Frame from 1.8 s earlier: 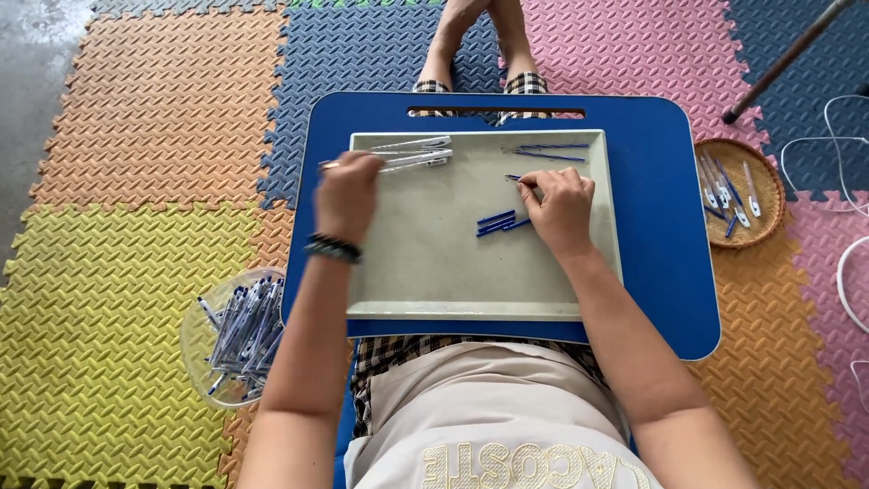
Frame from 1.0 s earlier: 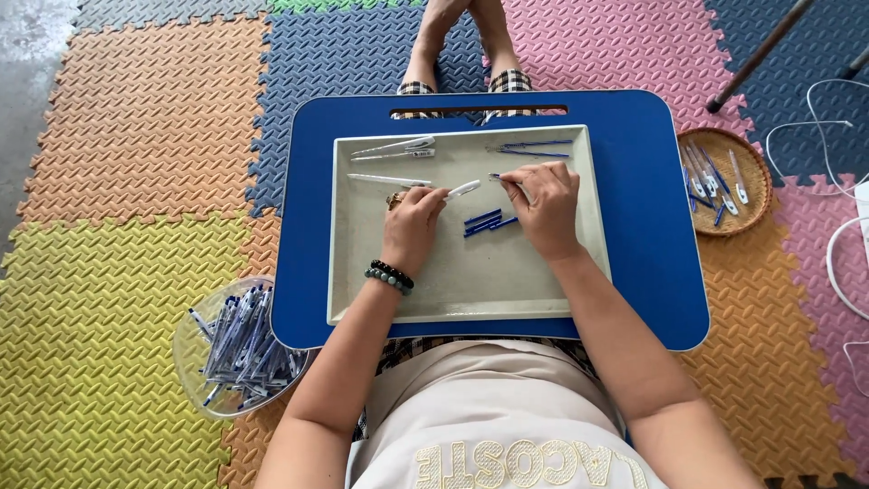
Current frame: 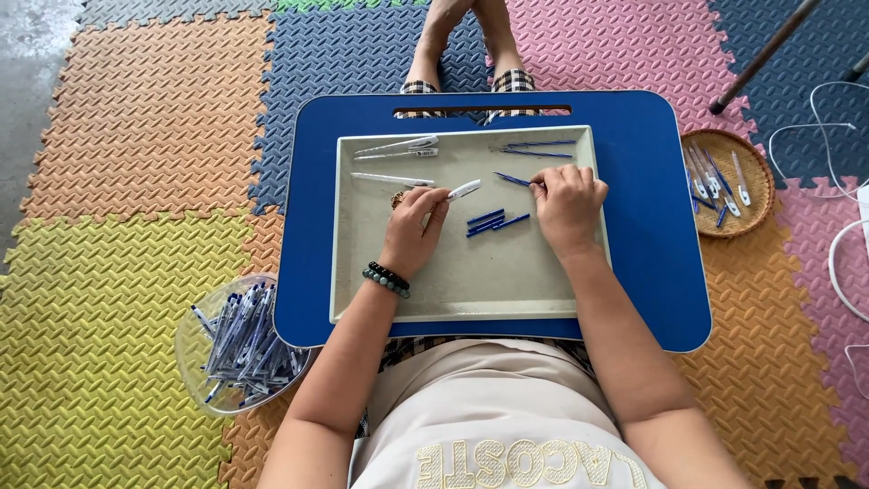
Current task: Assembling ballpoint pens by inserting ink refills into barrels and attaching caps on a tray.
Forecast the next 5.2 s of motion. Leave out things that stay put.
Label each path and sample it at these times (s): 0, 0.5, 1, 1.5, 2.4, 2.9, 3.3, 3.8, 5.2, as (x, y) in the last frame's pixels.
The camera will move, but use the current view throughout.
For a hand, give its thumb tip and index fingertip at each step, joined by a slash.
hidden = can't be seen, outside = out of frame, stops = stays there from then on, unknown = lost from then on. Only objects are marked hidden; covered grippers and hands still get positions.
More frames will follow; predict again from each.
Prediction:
clear pen barrel with white clip: (447, 196) (444, 200) (449, 210) (457, 225) (448, 219) (454, 225) stops
blue ink refill: (527, 183) (512, 186) (507, 196) (485, 217) hidden hidden hidden hidden hidden
blue plastic pen plunger: (511, 221) (511, 221) (511, 221) (511, 221) (501, 196) (494, 209) (496, 212) (494, 213) hidden
left hand: (445, 203)/(451, 193) (442, 206)/(448, 198) (445, 217)/(450, 211) (453, 233)/(456, 227) (447, 225)/(453, 216) (450, 231)/(455, 223) stops
right hand: (534, 183)/(537, 177) (519, 185)/(523, 181) (518, 191)/(521, 185) (503, 206)/(500, 199) (516, 196)/(514, 193) (501, 199)/(505, 199) (497, 205)/(494, 205) (494, 213)/(496, 214) (487, 200)/(497, 227)

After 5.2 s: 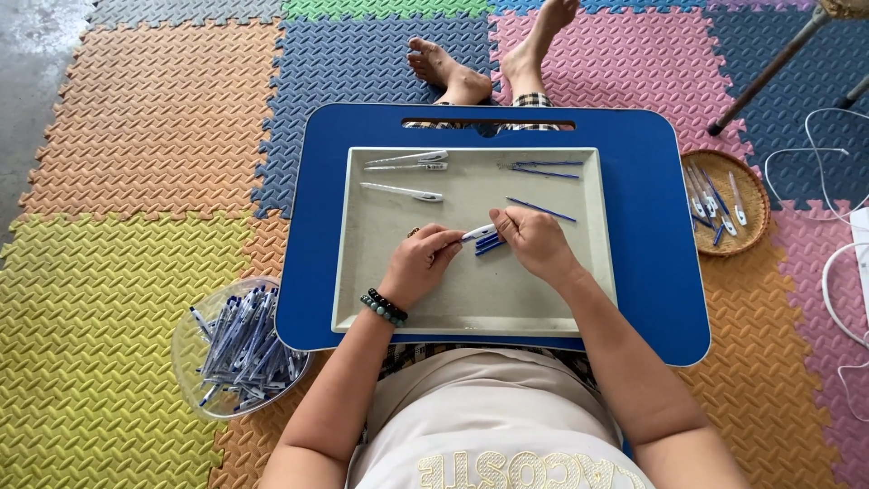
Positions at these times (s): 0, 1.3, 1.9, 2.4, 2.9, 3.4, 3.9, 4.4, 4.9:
clear pen barrel with white clip: (403, 192) (405, 200) (458, 224) (456, 226) (451, 220) (456, 224) (453, 218) (450, 214) (452, 221)
blue ink refill: (542, 209) (542, 209) (542, 209) (542, 209) (533, 202) (521, 209) (464, 209) hidden hidden
blue plastic pen plunger: (493, 247) (493, 247) (493, 247) (493, 247) (493, 247) (493, 247) (493, 247) (492, 242) (500, 201)
small metal spring: hidden (537, 196) (498, 214) hidden hidden hidden hidden hidden hidden
left hand: (458, 245)/(464, 236) (404, 198)/(410, 188) (450, 226)/(463, 218) (448, 230)/(460, 220) (445, 223)/(455, 213) (448, 230)/(457, 217) (447, 224)/(458, 210) (440, 222)/(449, 210) (446, 225)/(455, 213)
right hand: (493, 211)/(501, 238) (536, 201)/(533, 196) (506, 218)/(503, 213) (507, 221)/(504, 206) (547, 208)/(547, 208) (543, 206)/(539, 201) (507, 196)/(506, 179) (500, 241)/(503, 236) (506, 205)/(504, 201)

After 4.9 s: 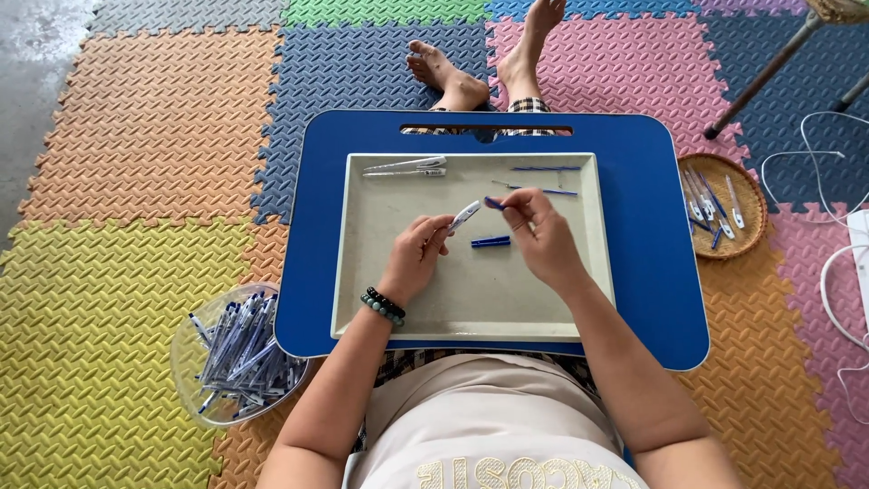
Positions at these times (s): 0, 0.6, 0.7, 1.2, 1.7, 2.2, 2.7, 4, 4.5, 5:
clear pen barrel with white clip: (451, 225) (456, 229) (460, 232) (459, 233) (462, 234) (461, 234) (460, 233) (465, 234) (462, 234) (251, 245)
blue plastic pen plunger: (498, 205) (505, 212) (505, 213) (501, 218) (498, 223) hidden hidden hidden hidden hidden
left hand: (444, 229)/(453, 218) (446, 233)/(457, 220) (450, 238)/(462, 225) (448, 238)/(461, 228) (452, 240)/(462, 231) (451, 238)/(460, 232) (451, 238)/(461, 232) (456, 239)/(465, 232) (455, 239)/(464, 231) (241, 258)/(245, 246)
right hand: (504, 209)/(502, 205) (518, 208)/(513, 205) (512, 207)/(512, 203) (507, 211)/(508, 216) (502, 220)/(498, 218) (494, 220)/(498, 229) (494, 215)/(497, 231) (494, 206)/(505, 237) (492, 208)/(500, 238) (527, 175)/(527, 175)

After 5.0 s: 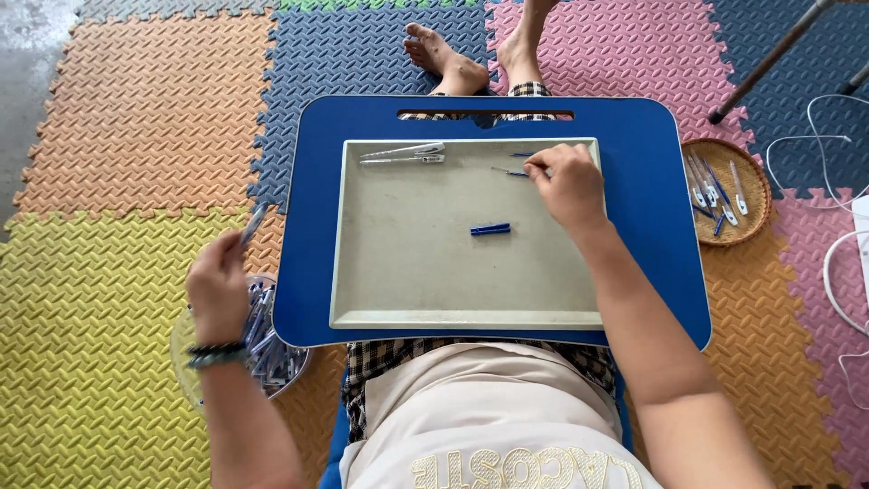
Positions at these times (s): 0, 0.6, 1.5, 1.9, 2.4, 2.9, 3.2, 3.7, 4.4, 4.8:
clear pen barrel with white clip: (405, 160) (405, 160) (453, 210) (457, 213) (447, 208) (452, 213) (457, 217) (429, 197) (450, 214) (456, 219)
blue ink refill: (543, 177) (543, 177) (543, 177) (543, 177) (542, 190) (516, 195) (500, 197) hidden hidden hidden
blue plastic pen plunger: (490, 227) (490, 227) (490, 227) (490, 227) (490, 227) (490, 227) (490, 227) (491, 229) (501, 205) (501, 207)
small metal spring: (498, 168) (497, 181) (495, 200) (492, 204) hidden hidden hidden hidden hidden hidden
left hand: (238, 250)/(242, 238) (357, 173)/(366, 167) (452, 217)/(452, 210) (455, 219)/(454, 212) (452, 215)/(452, 198) (453, 220)/(455, 205) (455, 226)/(459, 211) (431, 204)/(431, 189) (444, 220)/(451, 208) (452, 225)/(458, 213)
right hand: (528, 163)/(528, 162) (485, 207)/(488, 205) (499, 201)/(499, 197) (493, 206)/(492, 198) (544, 187)/(543, 184) (517, 193)/(515, 188) (505, 192)/(497, 190) (495, 225)/(501, 220) (510, 203)/(512, 204) (502, 198)/(503, 194)

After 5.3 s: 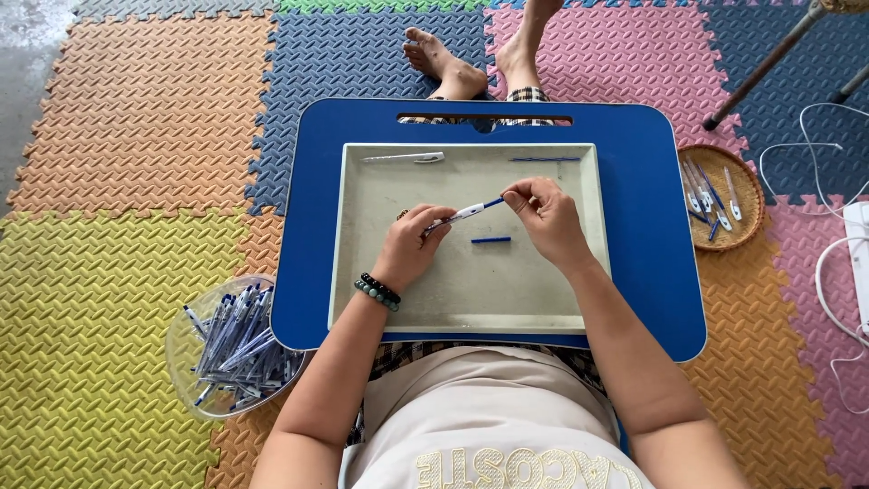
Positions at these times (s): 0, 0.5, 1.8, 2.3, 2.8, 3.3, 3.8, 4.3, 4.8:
clear pen barrel with white clip: (452, 219) (456, 221) (461, 222) (221, 271) hidden hidden hidden hidden hidden
clear pen barrel with white clip: (405, 158) (405, 158) (405, 158) (405, 158) (404, 158) (447, 201) (450, 206) (444, 202) (439, 199)
blue ink refill: (545, 159) (545, 159) (545, 159) (545, 159) (545, 159) (545, 159) (545, 159) (541, 159) (521, 165)
small metal spring: (559, 170) (559, 170) (559, 170) (551, 174) (543, 178) (498, 180) (486, 193) hidden hidden
left hand: (448, 225)/(454, 213) (450, 228)/(457, 217) (455, 229)/(460, 220) (227, 285)/(221, 276) (404, 170)/(416, 155) (453, 204)/(455, 195) (456, 208)/(456, 198) (449, 201)/(456, 190) (444, 198)/(444, 185)
right hand: (506, 195)/(505, 196) (493, 207)/(496, 211) (493, 193)/(496, 234) (554, 175)/(561, 169) (545, 179)/(547, 178) (508, 183)/(507, 180) (493, 196)/(491, 192) (557, 165)/(545, 151) (533, 166)/(529, 165)

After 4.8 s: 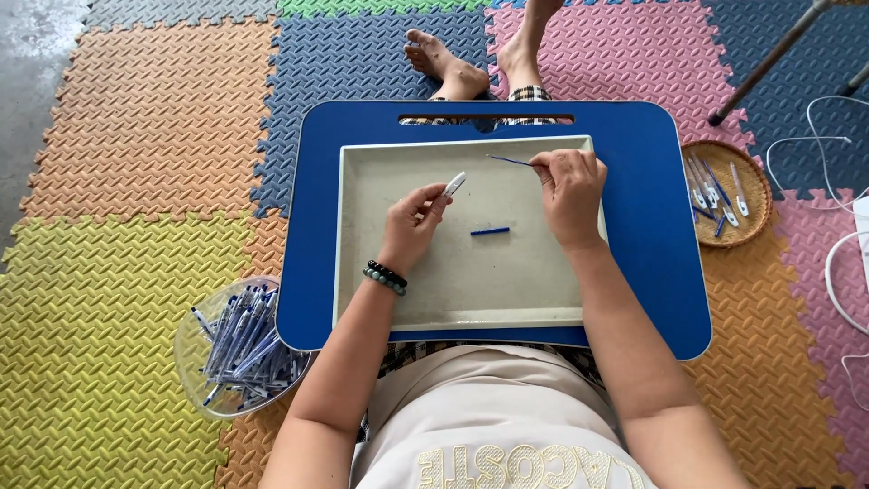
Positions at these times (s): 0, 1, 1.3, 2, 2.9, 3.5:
clear pen barrel with white clip: (441, 198) (440, 195) (448, 201) (464, 212) stops
blue plastic pen plunger: (490, 231) (490, 231) (503, 199) (499, 201) hidden hidden
left hand: (446, 197)/(446, 184) (444, 195)/(449, 182) (452, 202)/(457, 190) (464, 214)/(470, 206) (465, 220)/(469, 208) (469, 225)/(472, 213)
right hand: (535, 164)/(531, 162) (496, 212)/(498, 202) (509, 205)/(511, 201) (500, 193)/(505, 195) (496, 200)/(501, 214) (497, 192)/(504, 227)

